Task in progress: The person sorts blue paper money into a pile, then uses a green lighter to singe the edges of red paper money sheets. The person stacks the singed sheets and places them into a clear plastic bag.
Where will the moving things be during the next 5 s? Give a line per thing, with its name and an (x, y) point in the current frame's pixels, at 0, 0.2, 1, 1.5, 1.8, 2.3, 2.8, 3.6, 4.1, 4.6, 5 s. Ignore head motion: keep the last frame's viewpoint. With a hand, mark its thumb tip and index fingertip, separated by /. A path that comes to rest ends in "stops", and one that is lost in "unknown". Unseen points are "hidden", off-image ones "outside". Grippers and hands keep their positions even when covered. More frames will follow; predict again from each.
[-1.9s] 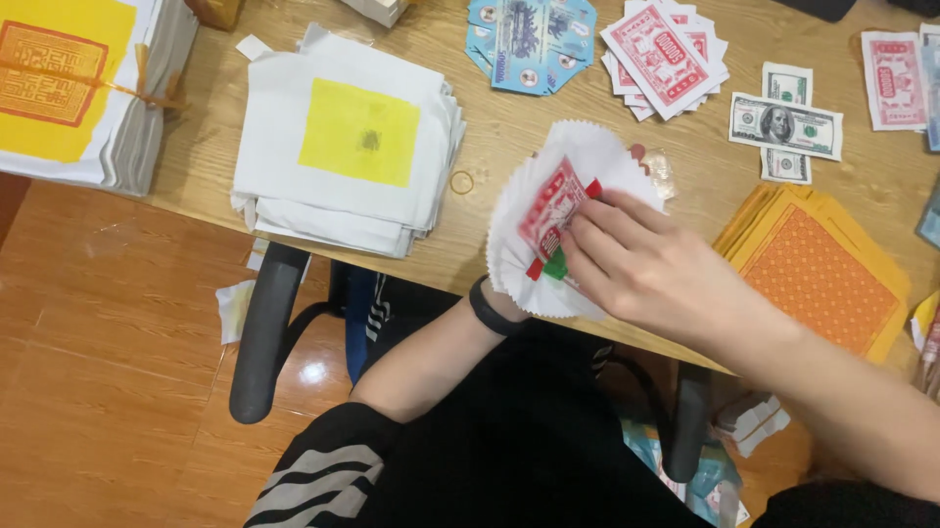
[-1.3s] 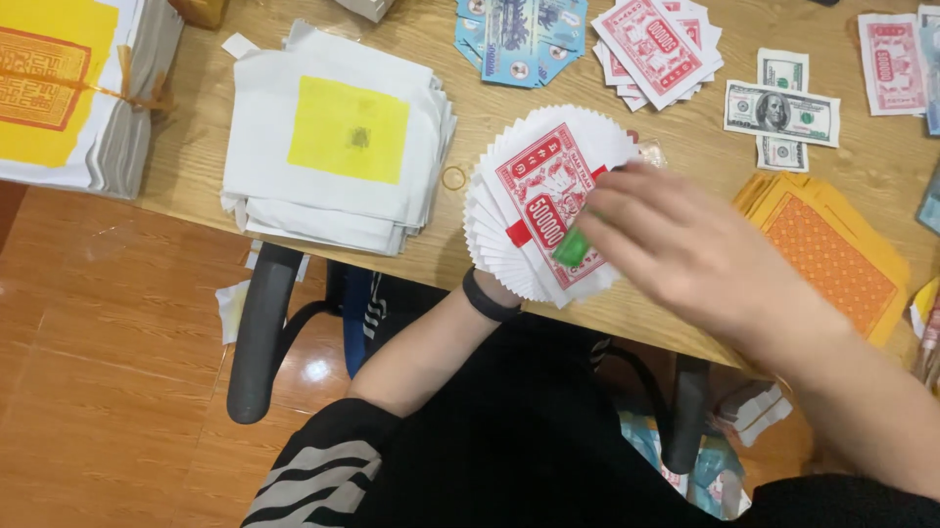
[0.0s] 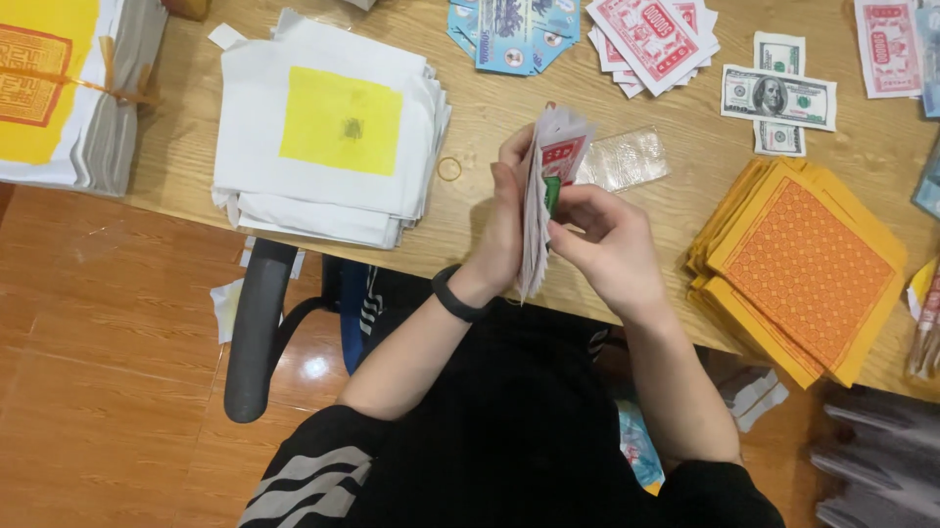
green lighter: (552, 194) (555, 197) (785, 209) (798, 226) (804, 234) stops
fanned stack of red paper money: (546, 198) (554, 200) (614, 191) (623, 225) (610, 237) (615, 199) (611, 210) (584, 212) (589, 204) stops
red paper money bundle with red band: hidden hidden hidden hidden hidden hidden hidden (587, 215) (625, 202) (598, 177) (597, 184)
left hand: (486, 161)/(542, 128) (494, 174)/(564, 136) (575, 200)/(573, 180) (590, 217)/(574, 148) (590, 221)/(569, 136) (584, 209)/(578, 197) (580, 218)/(575, 203) (564, 217)/(534, 161) (585, 208)/(594, 195) (560, 184)/(561, 159) (564, 186)/(567, 148)
right hand: (540, 232)/(548, 198) (536, 221)/(557, 185) (759, 212)/(814, 183) (765, 221)/(776, 170) (627, 220)/(648, 145) (663, 197)/(748, 117) (647, 172)/(658, 137) (624, 200)/(639, 135) (643, 219)/(665, 125) (618, 193)/(633, 175) (617, 200)/(627, 177)

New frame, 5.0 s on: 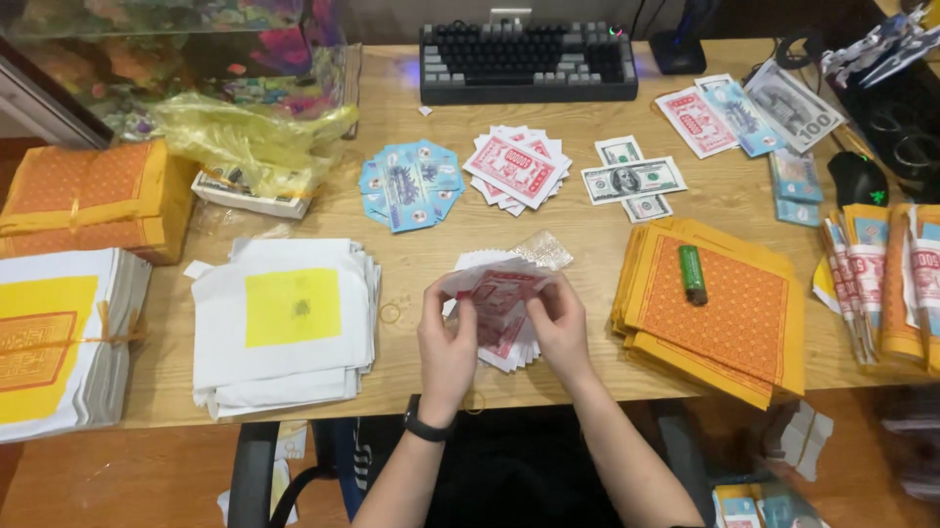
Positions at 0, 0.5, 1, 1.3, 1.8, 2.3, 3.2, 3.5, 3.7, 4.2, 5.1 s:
red paper money bundle with red band: (499, 290) (497, 296) (497, 293) (475, 283) (522, 151) (511, 175) stops
left hand: (467, 302)/(460, 273) (462, 312)/(465, 284) (468, 307)/(467, 280) (450, 286)/(438, 267) (506, 331)/(512, 325) (511, 336)/(513, 324) stops
right hand: (527, 295)/(526, 276) (518, 295)/(516, 279) (514, 292)/(507, 277) (504, 286)/(506, 276) (536, 163)/(542, 166) (499, 276)/(501, 257) (514, 278)/(511, 253) (528, 269)/(510, 253) (527, 268)/(499, 252) (515, 261)/(487, 245) (487, 268)/(487, 265)

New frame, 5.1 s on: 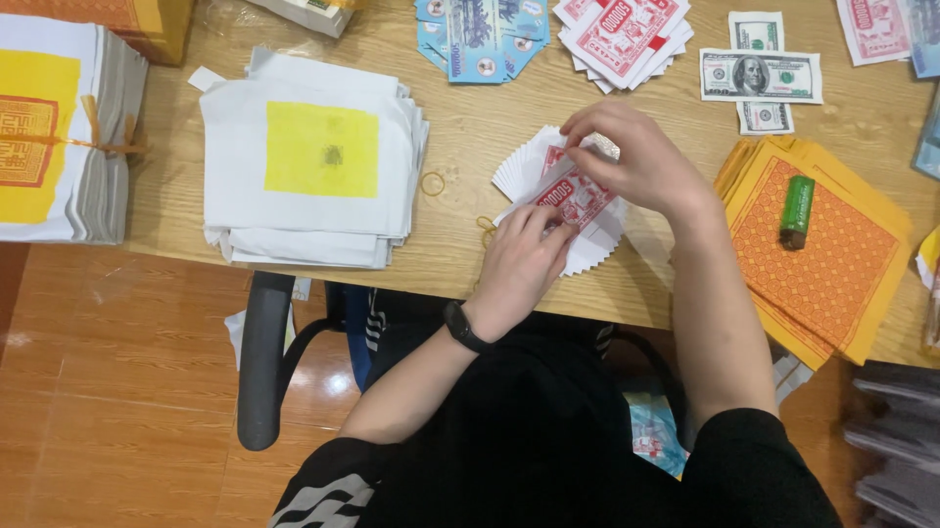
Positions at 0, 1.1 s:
small bunch of red paper money: (573, 191) (598, 157)
left hand: (566, 247)/(572, 230) (564, 154)/(566, 129)
right hand: (569, 154)/(569, 149) (593, 173)/(603, 145)

